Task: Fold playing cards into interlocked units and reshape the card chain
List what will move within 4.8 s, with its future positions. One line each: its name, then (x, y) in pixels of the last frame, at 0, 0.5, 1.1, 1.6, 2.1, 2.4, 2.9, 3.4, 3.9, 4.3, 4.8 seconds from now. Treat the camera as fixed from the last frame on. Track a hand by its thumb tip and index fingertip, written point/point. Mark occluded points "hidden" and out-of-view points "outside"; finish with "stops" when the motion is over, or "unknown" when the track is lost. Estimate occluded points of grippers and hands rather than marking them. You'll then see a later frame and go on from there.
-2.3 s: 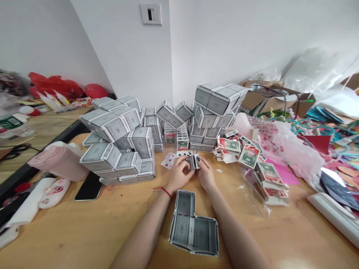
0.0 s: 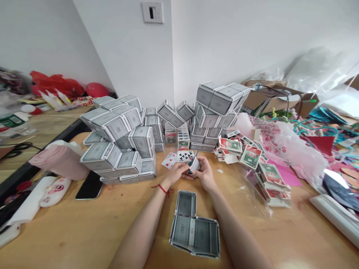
left hand: (191, 165)/(191, 171) (192, 170)/(187, 169) (193, 173)/(192, 159) (191, 170)/(190, 157) (190, 170)/(190, 157) (189, 171)/(191, 158) (188, 171)/(192, 158) (186, 168)/(189, 156) (185, 169)/(190, 158) (187, 164)/(186, 155) (186, 161)/(187, 161)
right hand: (191, 172)/(197, 159) (195, 166)/(198, 155) (195, 169)/(196, 157) (196, 166)/(194, 155) (196, 163)/(192, 168) (195, 165)/(192, 169) (196, 165)/(194, 172) (192, 168)/(190, 163) stops

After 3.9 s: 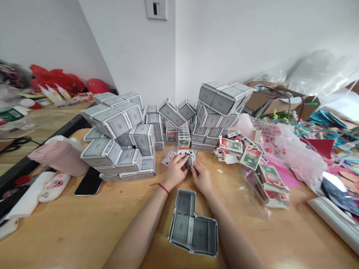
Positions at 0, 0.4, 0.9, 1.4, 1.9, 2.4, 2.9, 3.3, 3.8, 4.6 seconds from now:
folded grey-backed playing card unit: (190, 161) (189, 161) (189, 164) (190, 168) (190, 169) (189, 169) (190, 169) (190, 169) (195, 165) (191, 167)
left hand: (185, 168)/(190, 157) (187, 163)/(187, 154) (186, 160)/(187, 160) (190, 163)/(189, 168) (188, 162)/(185, 170) (188, 161)/(185, 169) (186, 161)/(187, 169) (188, 161)/(186, 166) (194, 167)/(190, 172) (188, 161)/(187, 169)
right hand: (192, 167)/(188, 165) (191, 167)/(191, 164) (190, 166)/(190, 164) (194, 163)/(192, 169) (194, 164)/(191, 168) (193, 164)/(190, 168) (193, 164)/(190, 166) (193, 164)/(190, 167) (201, 161)/(198, 165) (196, 162)/(193, 166)

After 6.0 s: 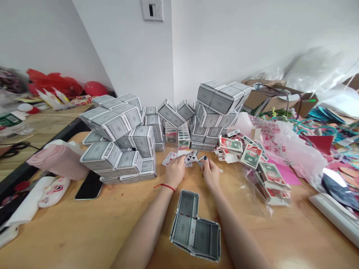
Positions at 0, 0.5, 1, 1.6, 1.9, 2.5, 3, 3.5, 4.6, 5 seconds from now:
black clubs playing card: (200, 159) (204, 156) (208, 156) (206, 155) (195, 159) (194, 160) (193, 161) stops
left hand: (183, 162)/(186, 158) (188, 166)/(191, 157) (185, 164)/(189, 159) (186, 163)/(189, 162) (191, 166)/(195, 160) (184, 161)/(186, 153) (186, 161)/(188, 161) stops
right hand: (206, 159)/(201, 164) (212, 159)/(211, 161) (217, 160)/(216, 161) (212, 159)/(214, 159) (198, 163)/(195, 161) (200, 162)/(198, 159) (201, 161)/(197, 159) (198, 162)/(197, 159) (197, 164)/(196, 162) (197, 165)/(195, 163)

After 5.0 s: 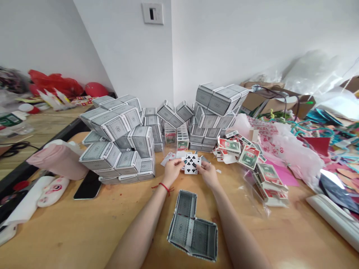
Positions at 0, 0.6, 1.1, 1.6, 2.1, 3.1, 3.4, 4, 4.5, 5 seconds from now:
black-suit playing card: (183, 163) (184, 164) (183, 164) (198, 163) (199, 164) (198, 164) (197, 164) (197, 165) (196, 165) (200, 162)
left hand: (185, 163)/(187, 164) (183, 165)/(186, 163) (183, 166)/(185, 164) (187, 167)/(189, 164) (188, 165)/(187, 166) (187, 164)/(183, 170) (186, 162)/(183, 172) (183, 161)/(184, 167) (183, 161)/(181, 172) (188, 165)/(184, 173)
right hand: (195, 165)/(194, 163) (196, 165)/(194, 164) (195, 167)/(194, 167) (194, 167)/(192, 167) (195, 168)/(194, 168) (193, 168)/(195, 170) (193, 169)/(193, 169) (193, 169)/(193, 169) (191, 170)/(191, 171) (196, 165)/(195, 166)

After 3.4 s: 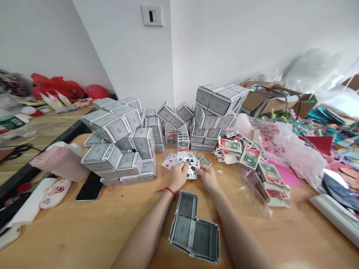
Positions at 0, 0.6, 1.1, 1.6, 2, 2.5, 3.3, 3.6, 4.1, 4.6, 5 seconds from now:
left hand: (187, 163)/(184, 173) (184, 162)/(185, 168) (184, 162)/(182, 173) (189, 166)/(185, 174) (189, 166)/(184, 174) (187, 164)/(185, 170) (187, 165)/(187, 168) (189, 167)/(188, 170) (190, 168)/(189, 172) (191, 170)/(191, 173) (187, 166)/(186, 170)
right hand: (194, 169)/(194, 170) (194, 169)/(194, 169) (192, 170)/(192, 171) (197, 166)/(196, 166) (197, 166)/(196, 166) (196, 166)/(196, 168) (198, 166)/(194, 168) (198, 168)/(197, 165) (200, 165)/(198, 164) (202, 164)/(200, 167) (200, 165)/(197, 162)

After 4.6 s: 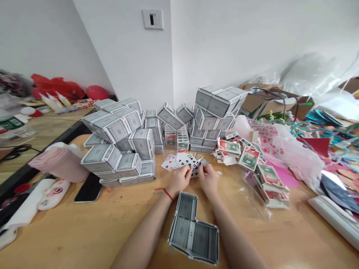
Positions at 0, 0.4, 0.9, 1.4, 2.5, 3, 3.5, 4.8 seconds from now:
black clubs playing card: (194, 167) (192, 165) (190, 165) (191, 165) (193, 167) (189, 168) (187, 175) (189, 165)
left hand: (191, 171)/(191, 174) (186, 167)/(186, 171) (187, 168)/(186, 172) (188, 168)/(187, 173) (189, 168)/(187, 172) (187, 167)/(187, 167) (192, 168)/(192, 165) (188, 167)/(188, 168)
right hand: (201, 166)/(199, 168) (200, 166)/(197, 163) (197, 169)/(196, 168) (197, 167)/(196, 164) (197, 166)/(194, 166) (193, 167)/(187, 172) (187, 172)/(184, 177) (192, 167)/(188, 169)

